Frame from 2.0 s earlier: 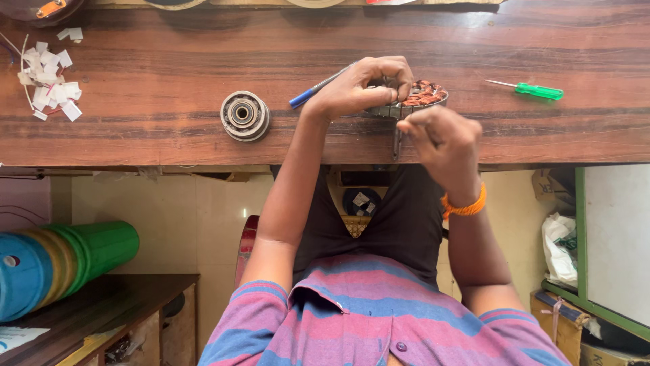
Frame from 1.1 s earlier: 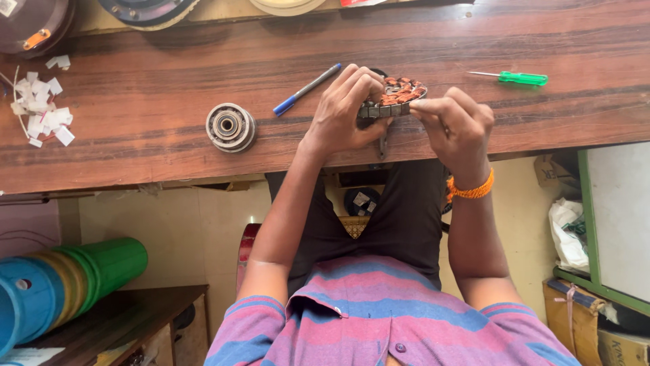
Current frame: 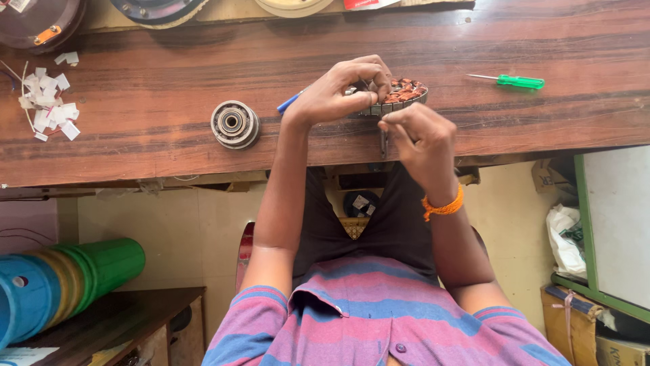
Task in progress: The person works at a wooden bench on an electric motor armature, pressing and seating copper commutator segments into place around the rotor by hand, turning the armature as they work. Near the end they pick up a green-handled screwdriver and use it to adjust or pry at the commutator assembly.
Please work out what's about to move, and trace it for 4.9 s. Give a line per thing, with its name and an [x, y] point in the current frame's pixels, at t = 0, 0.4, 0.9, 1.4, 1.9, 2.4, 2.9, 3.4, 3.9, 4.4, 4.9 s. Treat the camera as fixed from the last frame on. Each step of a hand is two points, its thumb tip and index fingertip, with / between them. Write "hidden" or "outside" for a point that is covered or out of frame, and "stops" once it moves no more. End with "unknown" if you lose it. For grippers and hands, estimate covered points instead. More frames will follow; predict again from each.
left hand: [373, 102]/[380, 97] [396, 119]/[383, 93] [394, 115]/[380, 95] [388, 92]/[392, 89] [383, 116]/[382, 96] [394, 117]/[386, 95] [403, 115]/[389, 92] [388, 95]/[392, 92] [389, 122]/[384, 96] [396, 116]/[378, 97] [407, 86]/[404, 76]
right hand: [383, 121]/[389, 118] [413, 134]/[413, 133] [403, 82]/[409, 82] [412, 70]/[424, 71] [384, 136]/[388, 139] [423, 118]/[426, 117] [401, 75]/[409, 73] [407, 91]/[418, 92] [392, 138]/[395, 140] [415, 95]/[422, 97] [413, 66]/[427, 65]

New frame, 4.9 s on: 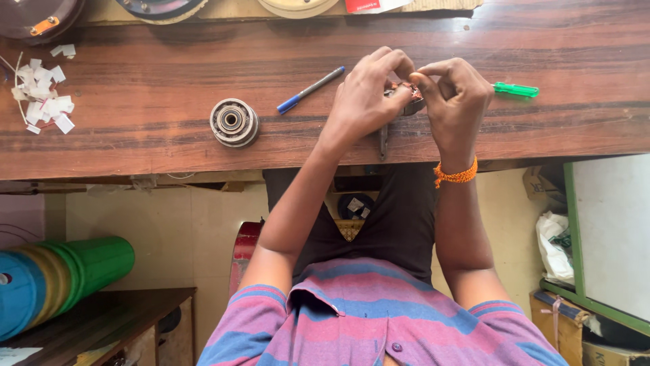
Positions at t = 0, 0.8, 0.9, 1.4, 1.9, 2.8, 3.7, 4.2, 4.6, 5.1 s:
left hand: [405, 90]/[403, 80] [393, 128]/[386, 101] [392, 123]/[384, 100] [398, 122]/[379, 102] [386, 98]/[391, 96] [397, 122]/[380, 102] [387, 105]/[390, 102] [404, 124]/[392, 104] [402, 120]/[393, 96] [408, 92]/[409, 85]
right hand: [412, 71]/[425, 70] [403, 134]/[405, 136] [410, 131]/[414, 128] [405, 86]/[410, 82] [402, 99]/[414, 98] [426, 114]/[432, 112] [403, 105]/[415, 106] [417, 134]/[422, 137] [418, 94]/[425, 92] [419, 68]/[429, 67]

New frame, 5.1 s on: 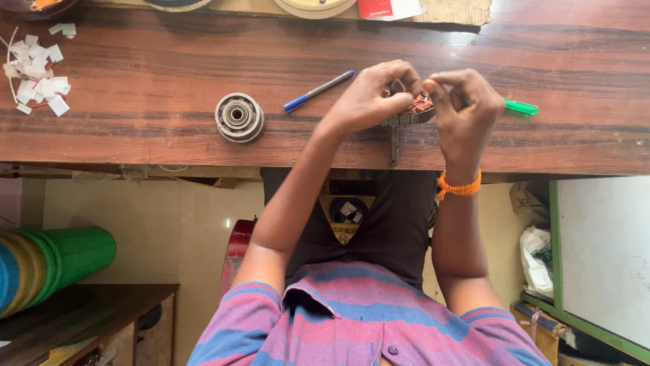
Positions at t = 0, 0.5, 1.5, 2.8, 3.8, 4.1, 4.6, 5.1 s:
left hand: [411, 100]/[413, 93] [401, 133]/[393, 112] [402, 127]/[395, 106] [405, 130]/[396, 104] [413, 96]/[413, 91] [385, 114]/[392, 108] [406, 128]/[394, 107] [412, 120]/[393, 106]
right hand: [424, 78]/[433, 78] [395, 141]/[399, 140] [414, 90]/[420, 90] [415, 143]/[421, 144] [422, 80]/[434, 83] [399, 130]/[408, 130] [433, 135]/[437, 131] [417, 86]/[421, 82]

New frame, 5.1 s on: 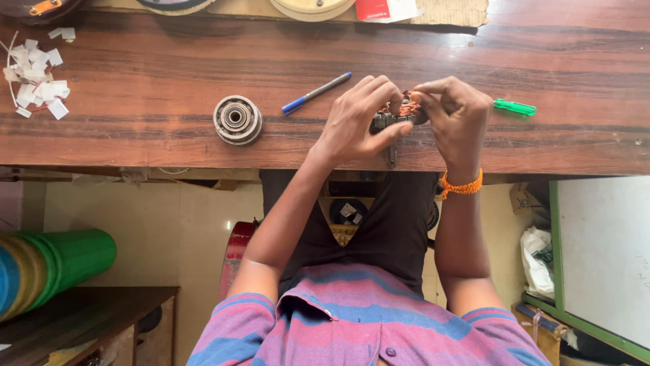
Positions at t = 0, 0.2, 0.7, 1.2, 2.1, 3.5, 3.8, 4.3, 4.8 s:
left hand: [411, 121]/[392, 107] [421, 99]/[414, 88] [393, 118]/[395, 114] [405, 132]/[397, 111] [398, 106]/[403, 101] [403, 111]/[407, 104] [388, 115]/[395, 108] [384, 131]/[388, 107] [385, 132]/[383, 110]
right hand: [415, 87]/[419, 83] [420, 75]/[433, 77] [402, 132]/[410, 136] [433, 135]/[438, 131] [410, 107]/[424, 110] [403, 155]/[407, 155] [394, 152]/[394, 150] [386, 152]/[384, 149] [409, 137]/[411, 134]

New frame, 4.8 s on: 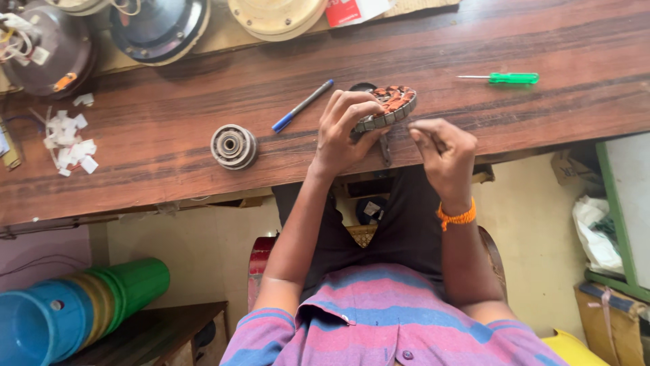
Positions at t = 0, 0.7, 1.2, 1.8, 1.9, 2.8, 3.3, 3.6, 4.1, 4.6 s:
left hand: [387, 128]/[378, 108] [408, 92]/[406, 75] [378, 117]/[382, 113] [400, 131]/[397, 105] [399, 130]/[394, 106] [362, 117]/[366, 117] [360, 115]/[370, 115] [349, 117]/[371, 117] [395, 133]/[390, 104] [388, 130]/[382, 108]
right hand: [413, 129]/[414, 125] [407, 72]/[426, 70] [389, 142]/[393, 141] [423, 122]/[429, 117] [412, 111]/[419, 108] [374, 138]/[381, 136] [388, 129]/[394, 129] [397, 137]/[404, 139] [405, 136]/[408, 135] [391, 102]/[396, 101]

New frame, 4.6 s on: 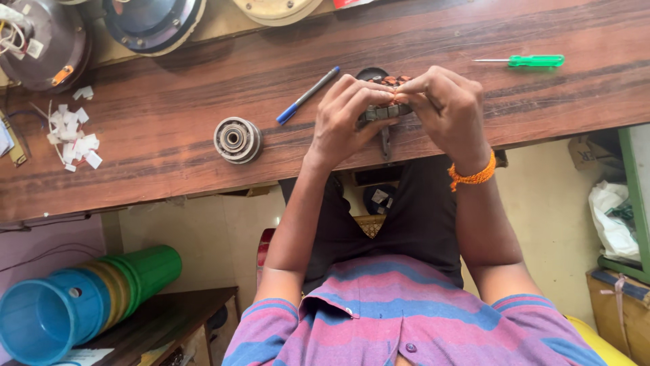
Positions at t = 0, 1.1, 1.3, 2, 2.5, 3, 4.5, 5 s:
left hand: [397, 117]/[391, 95] [383, 99]/[392, 92] [388, 100]/[387, 97] [392, 134]/[385, 94] [397, 115]/[387, 95] [415, 79]/[409, 48] [404, 113]/[395, 89] [407, 112]/[398, 88]
right hand: [401, 88]/[406, 87] [394, 122]/[406, 121] [389, 125]/[401, 132] [403, 138]/[402, 136] [409, 98]/[414, 91] [411, 47]/[422, 44] [408, 87]/[416, 84] [421, 72]/[431, 74]

